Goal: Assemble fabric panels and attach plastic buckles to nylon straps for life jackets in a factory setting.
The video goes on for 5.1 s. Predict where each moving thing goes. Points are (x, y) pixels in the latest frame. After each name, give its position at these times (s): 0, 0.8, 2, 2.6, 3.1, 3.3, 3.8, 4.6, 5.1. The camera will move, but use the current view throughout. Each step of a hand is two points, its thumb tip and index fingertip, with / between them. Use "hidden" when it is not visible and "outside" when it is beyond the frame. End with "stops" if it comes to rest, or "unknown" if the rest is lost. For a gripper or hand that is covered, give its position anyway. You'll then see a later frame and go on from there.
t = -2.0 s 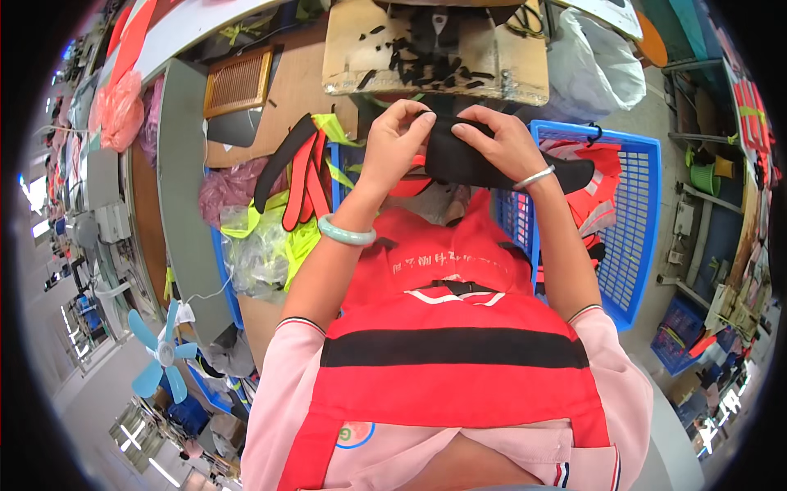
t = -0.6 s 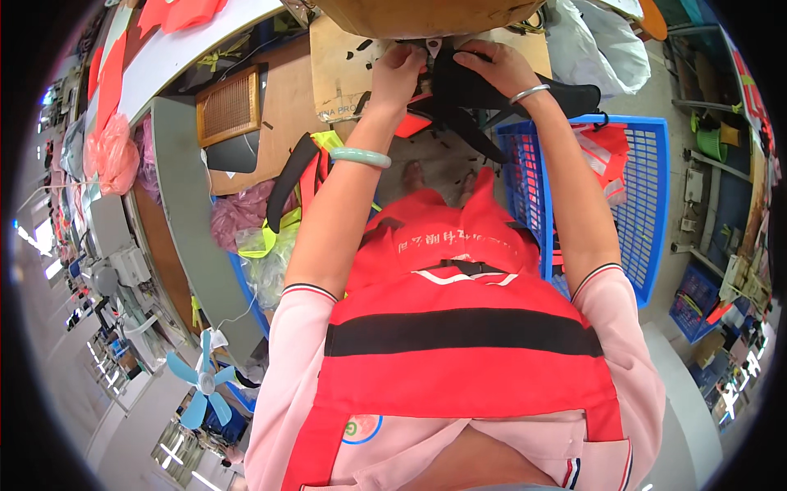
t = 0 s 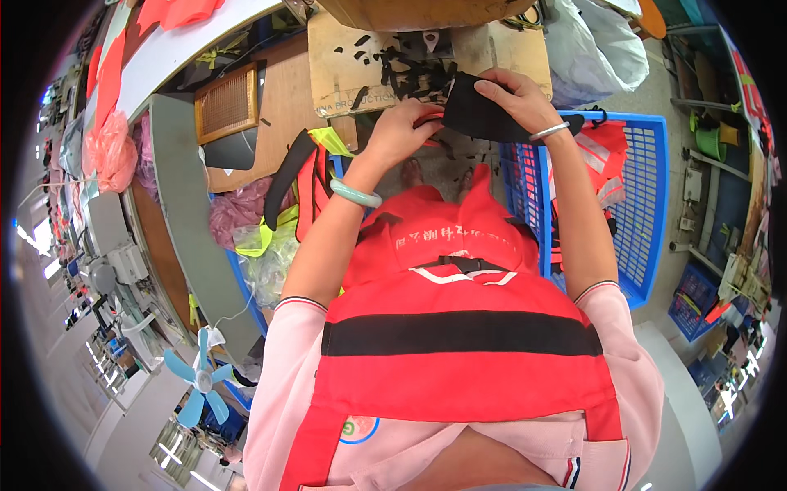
orange and black fabric panels: (477, 113) (474, 195) (446, 81) (481, 76) (447, 148) (453, 161) (476, 128) (467, 89) (481, 84)
left hand: (435, 125)/(439, 108) (429, 183)/(421, 161) (422, 68)/(410, 48) (399, 58)/(388, 45) (409, 150)/(409, 142) (403, 143)/(409, 145) (434, 91)/(432, 93) (417, 50)/(416, 55) (372, 33)/(386, 41)
right hand: (480, 84)/(481, 83) (458, 174)/(466, 175) (458, 63)/(462, 50) (483, 53)/(483, 43) (456, 111)/(443, 97) (456, 131)/(446, 130) (471, 94)/(481, 89) (459, 57)/(470, 54) (481, 50)/(490, 52)

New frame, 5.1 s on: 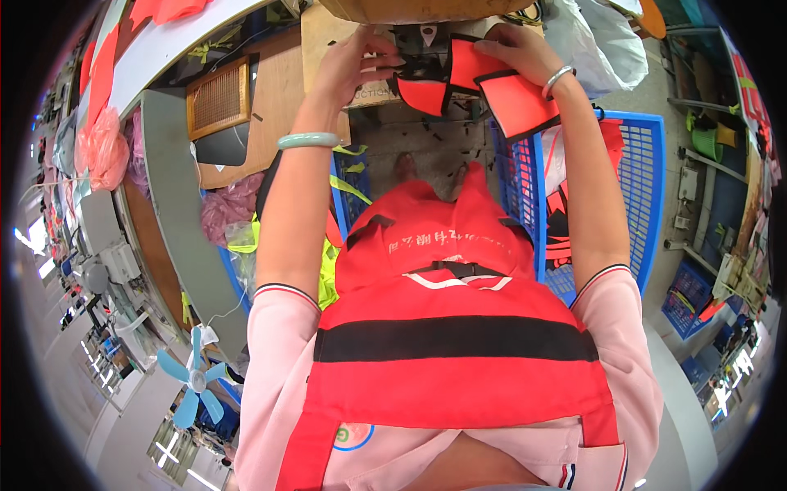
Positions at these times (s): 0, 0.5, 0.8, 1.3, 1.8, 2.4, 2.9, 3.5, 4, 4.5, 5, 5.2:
orange and black fabric panels: (480, 80) (509, 141) (507, 178) (426, 217) (428, 158) (428, 79) (429, 71) (514, 103) (510, 158) (528, 174) (556, 184) (596, 228)
left hand: (368, 25)/(382, 34) (486, 145)/(498, 153) (476, 183)/(481, 177) (445, 199)/(451, 185) (422, 136)/(404, 122) (406, 63)/(395, 56) (404, 52)/(394, 44) (361, 78)/(358, 75) (497, 156)/(496, 123) (517, 181)/(519, 160) (549, 177)/(551, 157) (588, 241)/(600, 215)
right hand: (480, 45)/(489, 47) (525, 110)/(524, 109) (556, 168)/(544, 181) (458, 203)/(442, 184) (465, 135)/(484, 124) (451, 61)/(469, 58) (452, 46)/(470, 41) (511, 74)/(522, 77) (530, 126)/(522, 137) (588, 144)/(557, 136) (577, 189)/(575, 162) (590, 251)/(597, 221)

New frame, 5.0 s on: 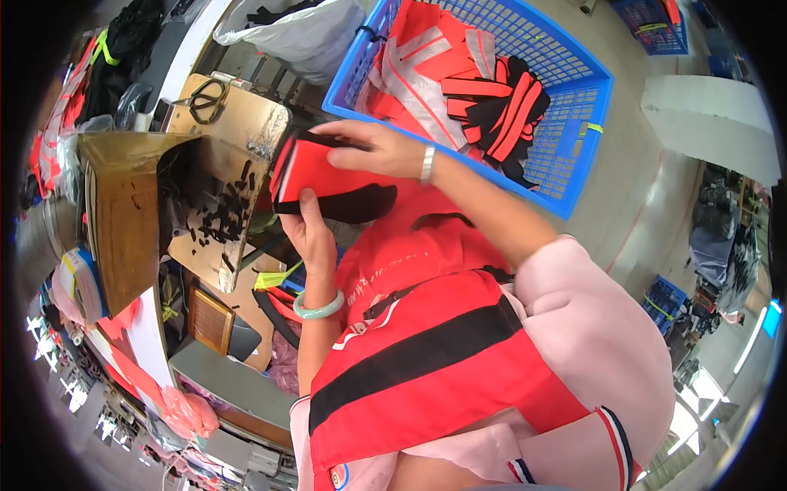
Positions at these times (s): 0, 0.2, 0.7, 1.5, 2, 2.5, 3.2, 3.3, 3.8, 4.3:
orange and black fabric panels: (322, 178) (382, 157) (537, 115) hidden hidden hidden hidden hidden hidden hidden
orange and black panels with yellow scrap: (280, 307) (280, 307) (280, 307) (273, 325) (281, 334) (258, 394) (268, 338) (272, 319) (247, 277) (217, 246)
left hand: (305, 190)/(297, 170) (382, 181)/(365, 149) (341, 250)/(333, 243) (280, 295)/(267, 299) (286, 297)/(271, 294) (301, 369)/(280, 354) (284, 332)/(278, 314) (276, 297)/(269, 279) (272, 236)/(265, 226) (218, 237)/(224, 233)
right hand: (333, 159)/(319, 139) (406, 177)/(388, 143) (560, 149)/(550, 123) (465, 212)/(463, 206) (439, 216)/(439, 209) (303, 313)/(280, 311) (288, 271)/(281, 258) (290, 261)/(286, 246) (262, 233)/(268, 215) (231, 220)/(235, 204)

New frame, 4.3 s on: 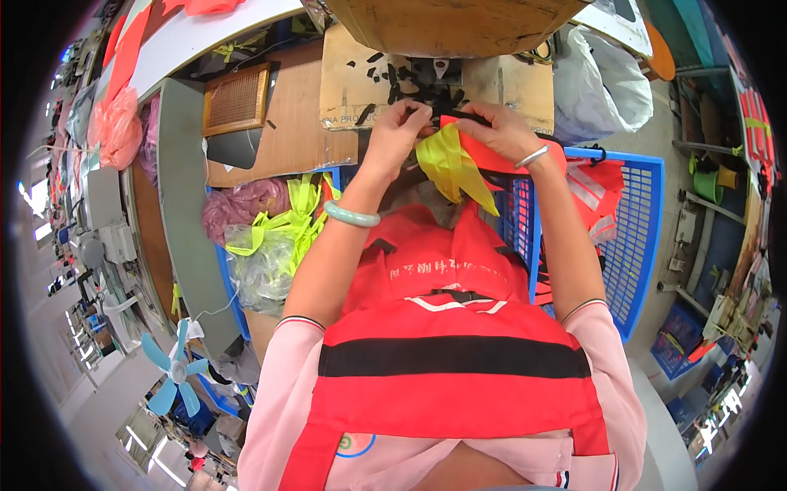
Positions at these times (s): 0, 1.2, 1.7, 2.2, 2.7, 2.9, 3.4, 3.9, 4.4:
orange and black panels with yellow scrap: (482, 147) (486, 118) (451, 214) (463, 252) (493, 234) (486, 221) (471, 166) (466, 135) (473, 129)
left hand: (428, 111)/(428, 113) (379, 60)/(403, 74) (444, 206)/(441, 205) (462, 224)/(449, 243) (472, 224)/(467, 231) (462, 211)/(467, 192) (436, 124)/(434, 125) (434, 89)/(433, 92) (429, 84)/(431, 88)
right hand: (460, 125)/(465, 118) (473, 92)/(475, 85) (431, 238)/(432, 230) (462, 263)/(460, 259) (485, 177)/(486, 157) (476, 171)/(477, 163) (460, 127)/(464, 120) (457, 95)/(465, 89) (456, 89)/(461, 80)

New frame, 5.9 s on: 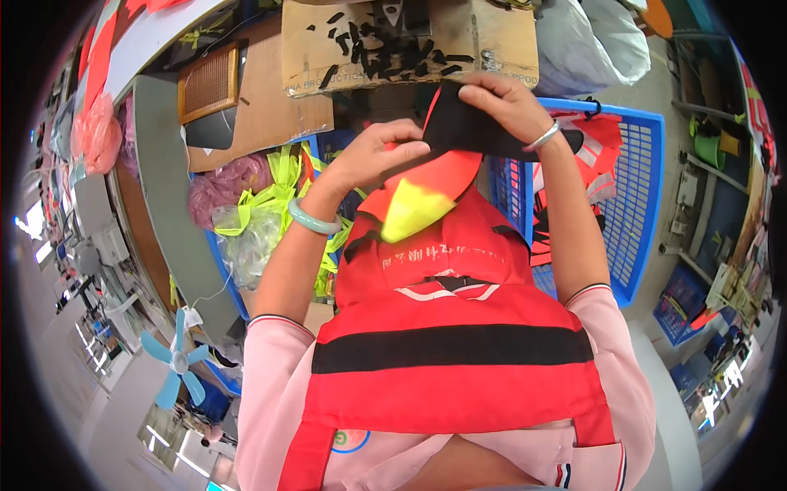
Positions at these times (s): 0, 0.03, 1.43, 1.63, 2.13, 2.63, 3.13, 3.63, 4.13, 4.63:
orange and black panels with yellow scrap: (457, 141) (456, 137) (408, 158) (407, 164) (431, 126) (421, 72) (421, 67) (432, 81) (410, 155) (370, 180)
left hand: (428, 154)/(422, 151) (425, 147)/(422, 143) (410, 139)/(400, 136) (410, 146)/(400, 135) (392, 105)/(384, 90) (390, 52)/(377, 41) (382, 42)/(376, 34) (366, 60)/(359, 52) (360, 132)/(354, 122) (330, 135)/(336, 136)
right hand: (462, 94)/(457, 89) (463, 84)/(458, 78) (430, 136)/(412, 117) (431, 125)/(421, 114) (436, 83)/(437, 77) (434, 37)/(436, 34) (427, 28)/(427, 25) (448, 32)/(446, 29) (422, 143)/(426, 142) (471, 170)/(480, 162)

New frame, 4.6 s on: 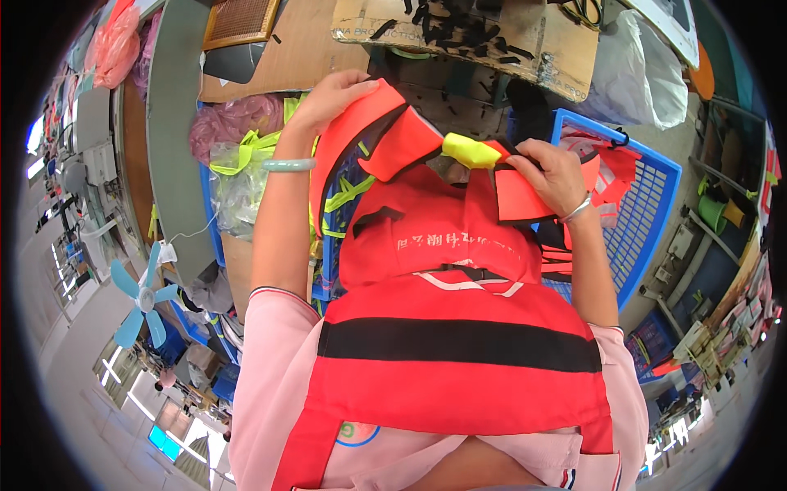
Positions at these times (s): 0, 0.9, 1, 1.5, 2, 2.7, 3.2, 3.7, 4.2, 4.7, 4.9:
orange and black panels with yellow scrap: (406, 141) (408, 187) (418, 188) (425, 158) (493, 172) (459, 63) (465, 37) (469, 29) (529, 80) (499, 121) (467, 129)
left hand: (375, 85)/(378, 88) (436, 165)/(438, 153) (440, 169)/(444, 155) (430, 142)/(431, 120) (429, 161)/(439, 148) (436, 43)/(427, 27) (441, 12)/outside (446, 0)/outside (363, 71)/(366, 67) (366, 102)/(360, 93) (379, 83)/(341, 51)
right hand: (513, 160)/(522, 155) (489, 178)/(491, 156) (465, 180)/(479, 141) (496, 156)/(494, 134) (501, 163)/(510, 158) (511, 50)/(527, 57) (517, 21)/(536, 31) (522, 10)/(535, 18) (552, 60)/(557, 71) (524, 111)/(530, 117) (491, 127)/(501, 129)

